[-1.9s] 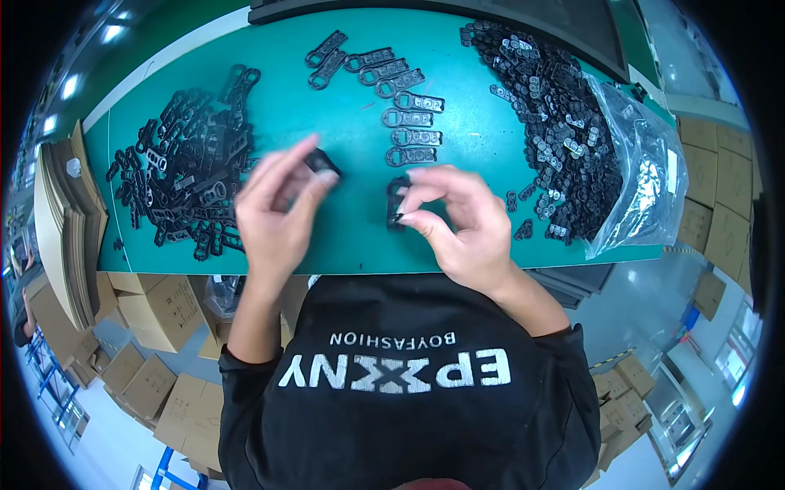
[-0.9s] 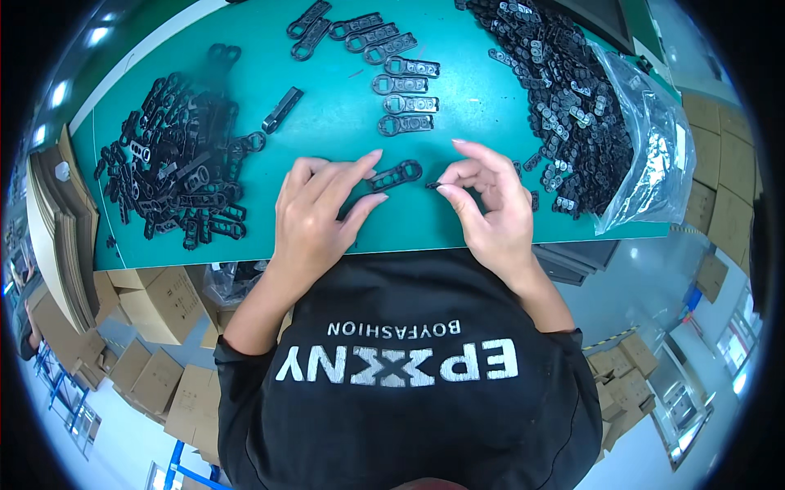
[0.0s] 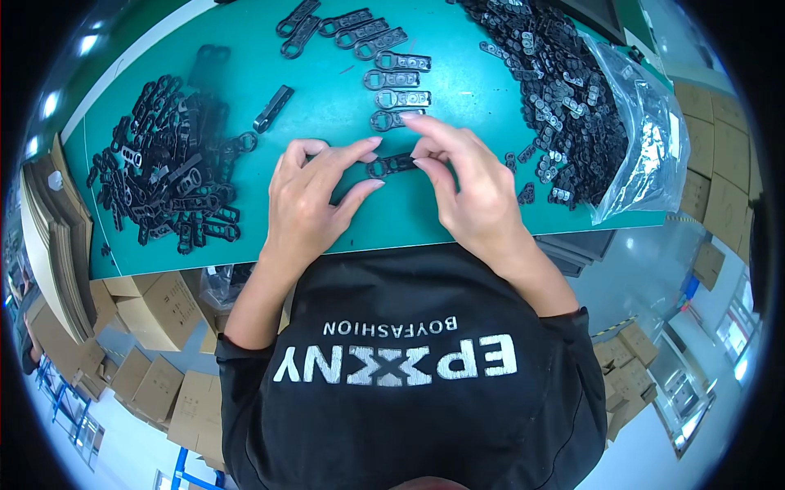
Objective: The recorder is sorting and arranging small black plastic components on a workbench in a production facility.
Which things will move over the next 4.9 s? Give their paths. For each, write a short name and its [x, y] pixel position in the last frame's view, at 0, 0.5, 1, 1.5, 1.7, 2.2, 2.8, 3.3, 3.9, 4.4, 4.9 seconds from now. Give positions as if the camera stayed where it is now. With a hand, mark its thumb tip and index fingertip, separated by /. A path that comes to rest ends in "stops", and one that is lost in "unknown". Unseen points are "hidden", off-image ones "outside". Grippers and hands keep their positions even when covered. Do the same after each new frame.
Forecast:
black plastic ring-ended frame: [392, 164] [388, 165] [388, 167] [399, 163] [394, 148] [381, 38] stops
black plastic ring-ended frame: [273, 108] [273, 108] [273, 108] [273, 108] [273, 108] [276, 110] [368, 166] [385, 176] stops
small black plastic insert: [411, 160] [398, 162] [403, 162] [407, 162] [400, 146] hidden hidden hidden hidden hidden hidden
small black plastic insert: hidden hidden hidden hidden hidden [488, 169] [441, 174] [427, 176] [393, 173] stops
left hand: [370, 183]/[373, 137] [377, 183]/[377, 147] [378, 183]/[378, 148] [374, 181]/[375, 151] [374, 170]/[378, 141] [302, 124]/[294, 94] [349, 193]/[355, 175] [370, 192]/[371, 146] [378, 191]/[378, 147] stops
right hand: [423, 157]/[411, 111] [421, 164]/[376, 123] [424, 170]/[395, 140] [448, 171]/[439, 143] [539, 158]/[554, 126] [489, 171]/[496, 125] [449, 177]/[452, 128] [436, 178]/[435, 126] [410, 177]/[391, 133] [408, 191]/[385, 168] [414, 189]/[391, 168]

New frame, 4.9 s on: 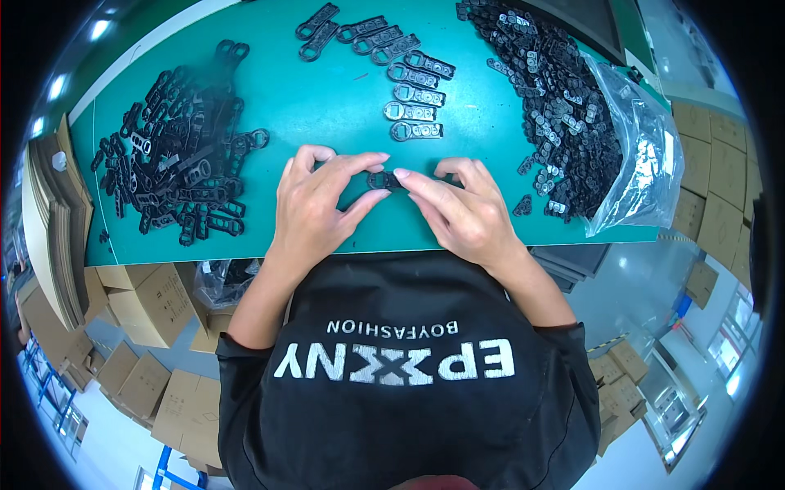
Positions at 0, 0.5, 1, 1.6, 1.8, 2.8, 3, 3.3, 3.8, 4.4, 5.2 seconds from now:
black plastic ring-ended frame: [388, 180] [397, 178] [412, 140] [411, 141] [411, 141] [411, 141] [411, 141] [412, 150] [417, 133] stops
small black plastic insert: [394, 180] [404, 178] [420, 139] [419, 140] [419, 140] [419, 140] [419, 140] [418, 150] [425, 132] stops
small black plastic insert: hidden hidden [523, 166] [464, 159] [464, 158] [464, 155] [465, 156] [461, 164] [457, 161] [453, 168] [450, 178]
left hand: [379, 193]/[384, 154] [381, 191]/[386, 156] [395, 155]/[399, 120] [273, 149]/[278, 127] [354, 164]/[375, 138] [275, 164]/[281, 139] [318, 174]/[323, 147] [387, 168]/[395, 139] [254, 157]/[246, 137] [387, 198]/[400, 171] [367, 210]/[374, 177]
right hand: [417, 195]/[397, 172] [437, 193]/[422, 175] [533, 173]/[523, 144] [465, 170]/[468, 129] [455, 164]/[450, 135] [475, 165]/[475, 119] [474, 164]/[476, 116] [472, 170]/[477, 120] [464, 168]/[472, 115] [462, 172]/[472, 123] [456, 181]/[466, 131]

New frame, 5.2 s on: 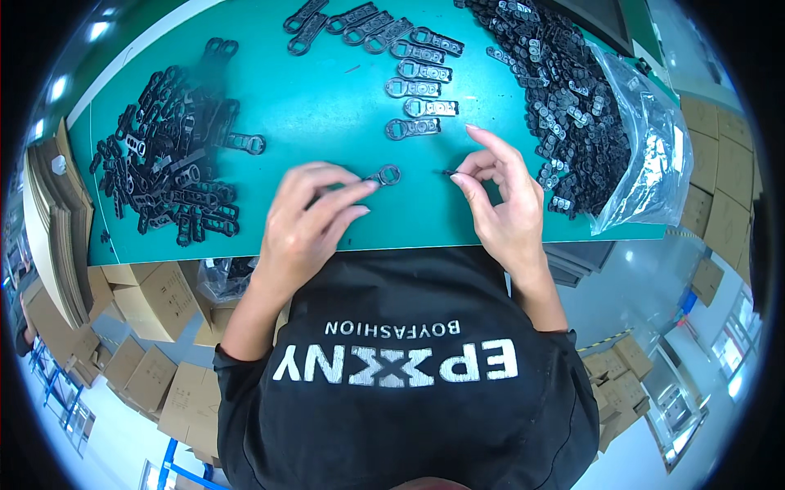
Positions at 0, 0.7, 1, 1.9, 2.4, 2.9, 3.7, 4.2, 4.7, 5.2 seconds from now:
black plastic ring-ended frame: [379, 180] [418, 205] [430, 206] [401, 183] [405, 184] [356, 162] [340, 59] stops
black plastic ring-ended frame: [243, 142] [243, 142] [243, 142] [243, 142] [243, 142] [243, 142] [253, 143] [370, 170] [398, 193] [398, 172]
small black plastic insert: [450, 173] [454, 176] [469, 174] [410, 182] [414, 182] [366, 158] [349, 57] stops
small black plastic insert: hidden hidden hidden hidden hidden hidden [476, 130] [462, 144] [457, 158] [422, 178]
left hand: [364, 206]/[369, 173] [374, 226]/[401, 189] [396, 210]/[433, 184] [386, 195]/[394, 159] [386, 195]/[396, 160] [343, 178]/[342, 150] [250, 156]/[247, 130] [350, 185]/[355, 150] [370, 218]/[400, 191] [379, 196]/[390, 153]
right hand: [456, 176]/[466, 124] [464, 177]/[476, 124] [477, 177]/[495, 126] [435, 184]/[403, 150] [438, 198]/[414, 182] [504, 150]/[507, 116] [487, 140]/[481, 107] [471, 151]/[465, 103] [468, 160]/[477, 110] [437, 179]/[433, 124]

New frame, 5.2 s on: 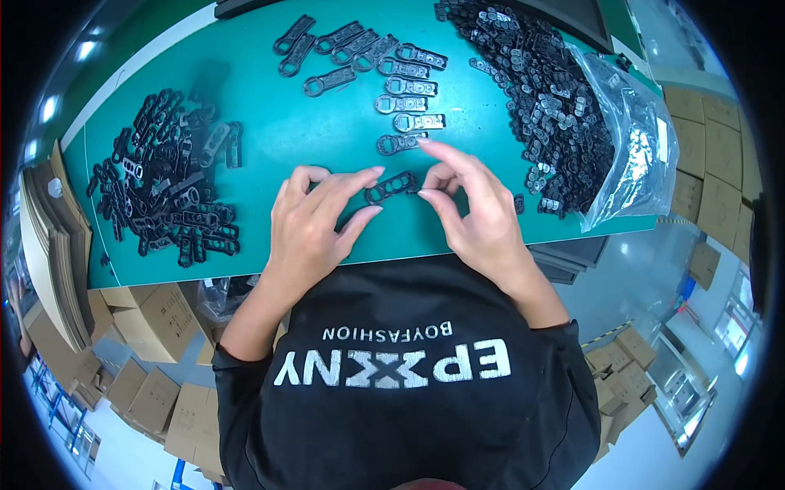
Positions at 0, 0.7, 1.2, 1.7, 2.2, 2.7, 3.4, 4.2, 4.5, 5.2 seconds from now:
black plastic ring-ended frame: [390, 187] [384, 193] [391, 191] [315, 149] [332, 104] stops
black plastic ring-ended frame: hidden hidden hidden hidden hidden hidden [345, 182] [390, 202] [378, 193] [391, 189]
small black plastic insert: [413, 191] [391, 191] [399, 187] [323, 145] [337, 96] stops
small black plastic insert: hidden hidden hidden hidden hidden [451, 135] [444, 137] [409, 201] [391, 191] hidden
left hand: [373, 211]/[381, 170] [372, 208]/[377, 172] [371, 206]/[376, 173] [303, 172]/[303, 139] [240, 154]/[229, 124] [219, 148]/[210, 118] [337, 209]/[353, 198] [377, 214]/[383, 179] [380, 214]/[379, 176] [396, 204]/[395, 167]
right hand: [427, 191]/[420, 139] [414, 198]/[382, 169] [419, 208]/[390, 190] [493, 100]/[490, 64] [473, 83]/[451, 43] [462, 140]/[459, 92] [458, 144]/[456, 97] [417, 201]/[416, 146] [410, 189]/[402, 138] [434, 195]/[408, 184]

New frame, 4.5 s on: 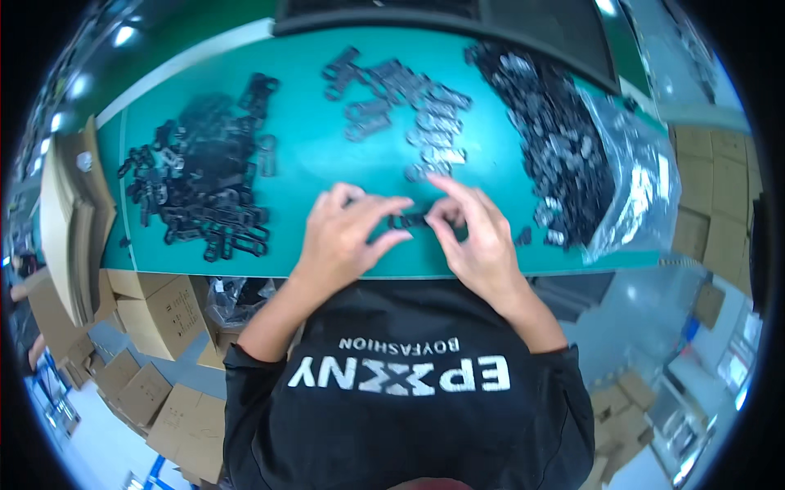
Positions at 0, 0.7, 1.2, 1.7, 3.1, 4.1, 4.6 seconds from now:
black plastic ring-ended frame: [407, 220] [417, 220] [421, 227] [363, 165] [386, 146] stops
black plastic ring-ended frame: hidden hidden hidden hidden [236, 146] [390, 229] [397, 229]
small black plastic insert: [418, 219] hidden hidden [370, 165] [393, 145] stops
small black plastic insert: hidden hidden hidden [547, 211] [442, 221] [427, 229] [405, 229]
left hand: [405, 241]/[409, 206] [419, 234]/[423, 200] [420, 235]/[425, 203] [355, 181]/[352, 171] [244, 162]/[240, 156] [385, 240]/[390, 211] [394, 244]/[393, 215]
right hand: [435, 221]/[433, 174] [455, 229]/[433, 216] [452, 237]/[432, 226] [553, 228]/[558, 204] [446, 219]/[444, 186] [439, 228]/[437, 186] [415, 230]/[404, 191]

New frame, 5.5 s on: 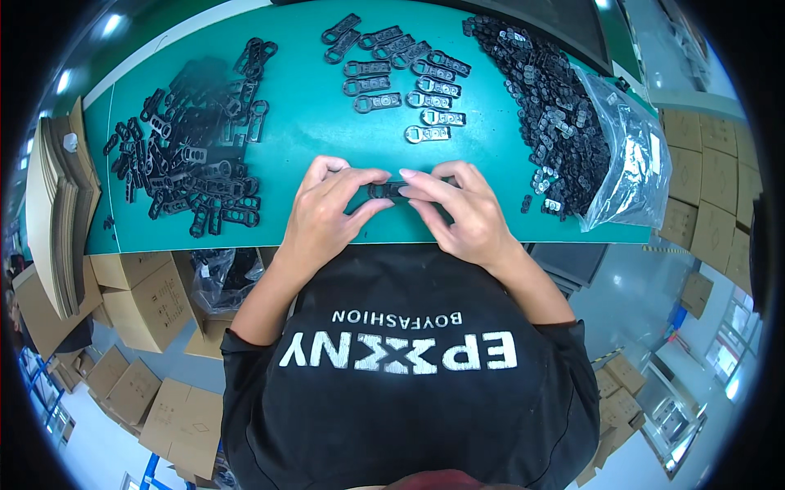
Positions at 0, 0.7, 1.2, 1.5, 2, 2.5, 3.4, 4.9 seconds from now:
small black plastic insert: [399, 189] [393, 190] [394, 189] [395, 189] [395, 191] [393, 191] [393, 190] [430, 186]
right hand: [413, 206]/[394, 175] [409, 194]/[386, 155] [414, 199]/[388, 172] [410, 200]/[399, 171] [410, 199]/[389, 164] [408, 200]/[381, 163] [412, 203]/[397, 170] [432, 186]/[418, 160]

